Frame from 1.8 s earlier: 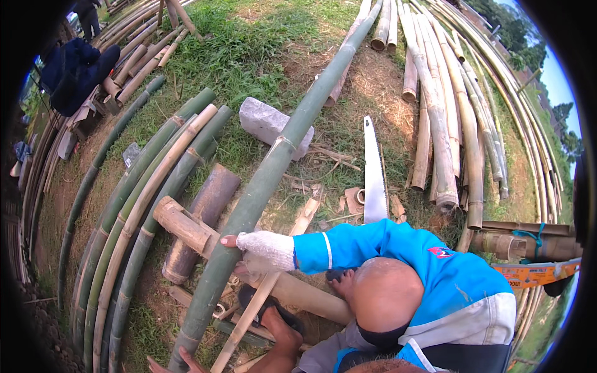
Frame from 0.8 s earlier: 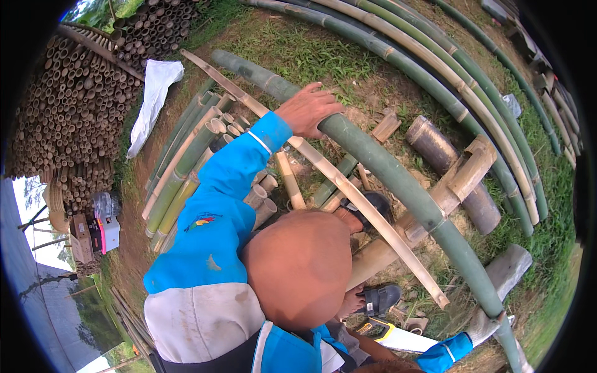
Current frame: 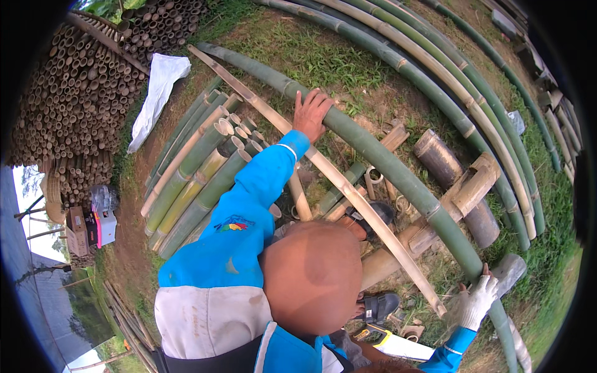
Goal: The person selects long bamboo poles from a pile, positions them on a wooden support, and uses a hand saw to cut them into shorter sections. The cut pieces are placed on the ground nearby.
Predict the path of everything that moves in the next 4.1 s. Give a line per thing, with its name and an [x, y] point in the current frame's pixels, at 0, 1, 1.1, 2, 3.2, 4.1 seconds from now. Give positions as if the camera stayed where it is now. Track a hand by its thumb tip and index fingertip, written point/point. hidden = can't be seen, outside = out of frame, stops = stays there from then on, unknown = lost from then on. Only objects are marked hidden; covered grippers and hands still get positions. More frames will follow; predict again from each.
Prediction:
long green bamboo pole: [438, 219] [442, 203] [442, 203] [442, 203] [484, 274] [472, 253]
thin tan bamboo strip: [315, 158] [298, 138] [293, 140] [311, 119] [378, 131] [365, 104]
left hand: [319, 123]/[333, 102] [278, 109]/[271, 109] [268, 107]/[258, 107] [283, 73]/[254, 78] [403, 179]/[420, 155] [404, 179]/[420, 156]
right hand: [466, 289]/[487, 266] [413, 255]/[430, 232] [397, 272]/[410, 248] [423, 244]/[429, 233] [496, 253]/[505, 250] [483, 248]/[497, 242]

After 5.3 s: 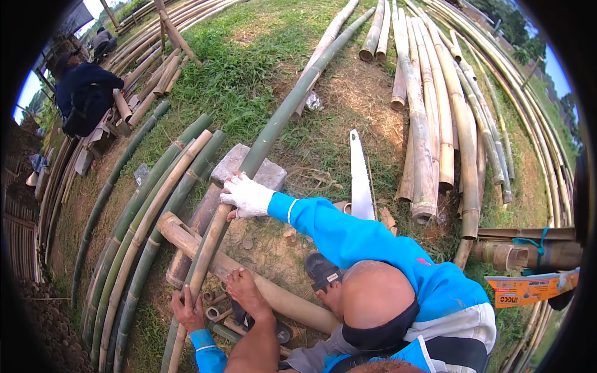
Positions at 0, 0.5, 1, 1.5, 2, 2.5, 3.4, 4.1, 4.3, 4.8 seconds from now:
long green bamboo pole: [257, 154] [260, 148] [251, 162] [237, 181] [236, 189] [231, 198] [211, 238] [212, 233] stops
thin tan bamboo strip: [193, 291] [193, 287] [191, 286] [191, 288] [192, 291] [181, 324] [170, 341] [167, 337] stops
left hand: [197, 299]/[184, 286] [198, 295]/[183, 279] [200, 293]/[181, 279] [203, 293]/[181, 278] [205, 293]/[183, 278] [196, 314]/[176, 314] [164, 347]/[166, 347] stops
right hand: [229, 222]/[223, 198] [229, 219]/[222, 195] [231, 217]/[216, 194] [244, 214]/[229, 197] [226, 234]/[208, 223] [222, 227]/[209, 219] [222, 216]/[207, 214] [224, 212]/[203, 212] stops

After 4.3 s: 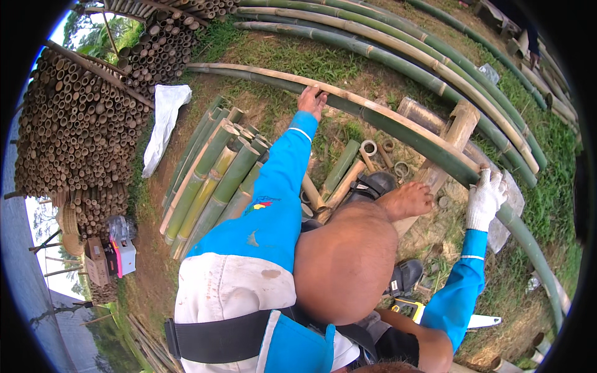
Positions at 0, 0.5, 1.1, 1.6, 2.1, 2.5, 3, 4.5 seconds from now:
long green bamboo pole: [468, 174] [469, 178] [505, 215] [464, 176] [464, 178] [465, 179] [507, 212] [501, 203]
thin tan bamboo strip: [338, 92] [340, 90] [376, 106] [348, 91] [344, 95] [344, 96] [406, 125] [381, 111]
hand saw with yellow and black handle: [474, 322] [474, 322] [474, 322] [474, 322] [474, 322] [474, 322] [474, 322] [461, 341]
left hand: [315, 84]/[315, 83] [321, 84]/[317, 88] [452, 147]/[438, 135] [415, 130]/[405, 115] [412, 137]/[401, 114] [418, 142]/[409, 122] [469, 173]/[477, 168] [473, 191]/[484, 175]
right hand: [478, 188]/[484, 166] [478, 185]/[485, 166] [479, 183]/[484, 177] [478, 169]/[486, 165] [477, 175]/[487, 169] [477, 178]/[485, 173] [474, 190]/[487, 178] [419, 333]/[427, 332]

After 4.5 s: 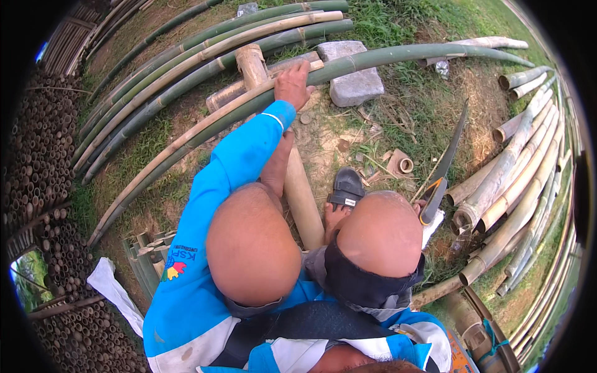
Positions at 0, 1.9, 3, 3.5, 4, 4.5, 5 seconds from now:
long green bamboo pole: [340, 66] [350, 71] [352, 77] [347, 74] [338, 70] [329, 72] [329, 72]
thin tan bamboo strip: [201, 127] [206, 122] [204, 109] [204, 109] [204, 109] [197, 109] [183, 85]
hand saw with yellow and black handle: [443, 168] [362, 126] [362, 114] [348, 93] [335, 88] [321, 89] [315, 91]
left hand: [314, 87]/[306, 69] [318, 89]/[308, 69] [318, 100]/[316, 82] [315, 96]/[311, 77] [300, 98]/[299, 75] [271, 76]/[270, 62] [233, 53]/[231, 42]
right hand: [417, 204]/[422, 196] [372, 177]/[371, 169] [368, 182]/[374, 165] [364, 156]/[371, 134] [354, 146]/[362, 125] [334, 158]/[344, 136] [327, 157]/[335, 136]

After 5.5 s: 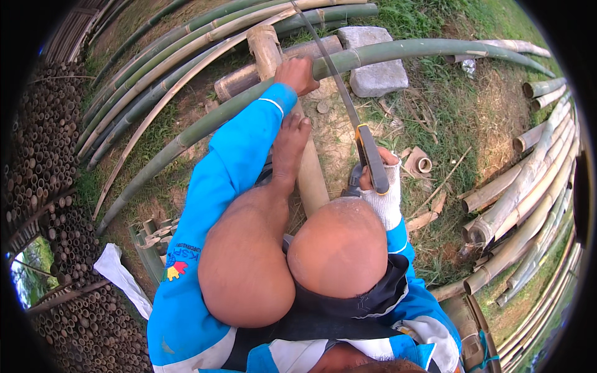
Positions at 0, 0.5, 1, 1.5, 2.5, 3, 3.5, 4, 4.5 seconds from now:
long green bamboo pole: [347, 60] [347, 60] [353, 60] [350, 58] [345, 61] [344, 60] [363, 59] [370, 54] [348, 57]
hand saw with yellow and black handle: [348, 103] [360, 139] [348, 107] [340, 83] [353, 126] [359, 142] [370, 178] [344, 117] [331, 77]
right hand: [364, 173]/[377, 149] [369, 214]/[380, 196] [352, 167]/[361, 139] [356, 146]/[364, 119] [362, 195]/[374, 174] [366, 209]/[372, 191] [364, 211]/[369, 189] [348, 175]/[359, 144] [345, 134]/[353, 108]

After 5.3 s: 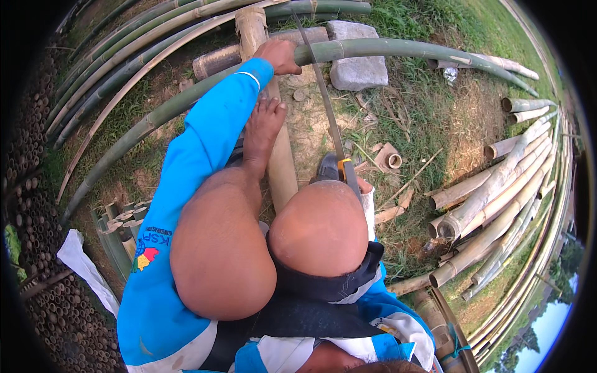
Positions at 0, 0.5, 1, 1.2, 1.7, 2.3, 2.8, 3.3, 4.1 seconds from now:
hand saw with yellow and black handle: [333, 126] [318, 74] [320, 73] [323, 105] [336, 130] [335, 131] [323, 82] [330, 109] [327, 104]
left hand: [296, 69]/[290, 51] [297, 69]/[292, 54] [297, 69]/[294, 53] [296, 70]/[293, 51] [294, 68]/[288, 51] [294, 69]/[289, 51] [295, 72]/[289, 61] [289, 72]/[284, 65] [295, 70]/[288, 48]
right hand: [338, 181]/[346, 162] [330, 133]/[338, 111] [328, 130]/[335, 107] [334, 159]/[341, 141] [367, 182]/[349, 173] [371, 189]/[343, 178] [332, 145]/[343, 120] [333, 165]/[344, 139] [328, 161]/[343, 132]

